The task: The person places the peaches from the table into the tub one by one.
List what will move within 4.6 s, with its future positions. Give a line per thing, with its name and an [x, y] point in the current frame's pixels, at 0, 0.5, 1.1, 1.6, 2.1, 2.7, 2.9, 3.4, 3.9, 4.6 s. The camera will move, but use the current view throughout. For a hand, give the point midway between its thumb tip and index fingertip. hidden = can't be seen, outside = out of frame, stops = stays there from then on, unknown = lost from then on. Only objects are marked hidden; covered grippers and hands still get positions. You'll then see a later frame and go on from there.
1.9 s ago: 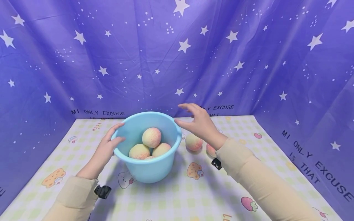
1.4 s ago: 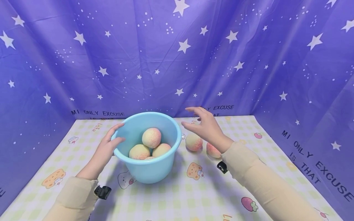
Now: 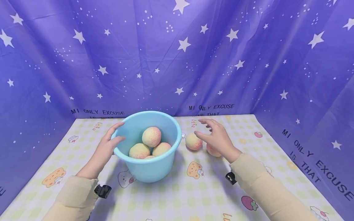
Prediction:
right hand: [202, 126] [205, 130] [210, 133] [214, 137] [215, 140] [215, 143] [215, 143] [215, 144] [216, 144] [217, 139]

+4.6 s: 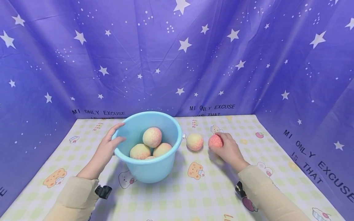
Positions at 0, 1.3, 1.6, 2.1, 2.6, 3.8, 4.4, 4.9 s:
pink-red peach: [216, 143] [217, 134] [217, 132] [214, 130] [211, 126] [204, 120] [197, 119] [194, 119]
right hand: [218, 139] [220, 131] [219, 129] [217, 126] [212, 122] [205, 117] [199, 117] [195, 116]

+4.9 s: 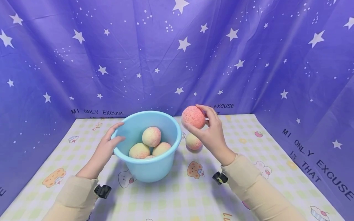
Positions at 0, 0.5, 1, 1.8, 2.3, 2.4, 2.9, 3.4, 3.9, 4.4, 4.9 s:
pink-red peach: [193, 118] [190, 118] [186, 118] [180, 120] [175, 121] [174, 121] [168, 123] [158, 127] [151, 129] [145, 129] [136, 153]
right hand: [194, 115] [191, 115] [186, 116] [178, 120] [173, 121] [172, 121] [166, 123] [157, 128] [149, 130] [144, 130] [146, 126]

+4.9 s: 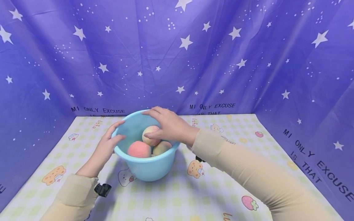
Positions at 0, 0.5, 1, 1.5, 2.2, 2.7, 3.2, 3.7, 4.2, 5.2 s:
right hand: [147, 125] [153, 122] [161, 119] [169, 119] [180, 118] [186, 117] [192, 123] [193, 127] [193, 130] [195, 136]

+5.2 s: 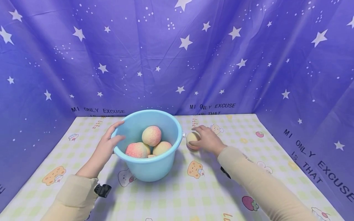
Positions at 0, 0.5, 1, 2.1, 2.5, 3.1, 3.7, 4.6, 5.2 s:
pale yellow peach: [194, 141] [193, 141] [193, 140] [193, 140] [193, 140] [194, 141] [197, 141] [199, 142] [201, 137]

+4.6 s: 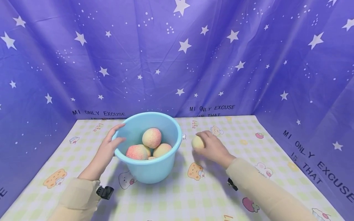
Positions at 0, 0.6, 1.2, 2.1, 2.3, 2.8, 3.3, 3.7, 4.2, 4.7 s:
pale yellow peach: [199, 143] [201, 138] [202, 133] [202, 126] [201, 123] [198, 120] [191, 118] [187, 118] [182, 118] [176, 120]
right hand: [200, 142] [201, 136] [203, 132] [203, 123] [202, 121] [199, 118] [191, 115] [187, 115] [182, 115] [175, 118]

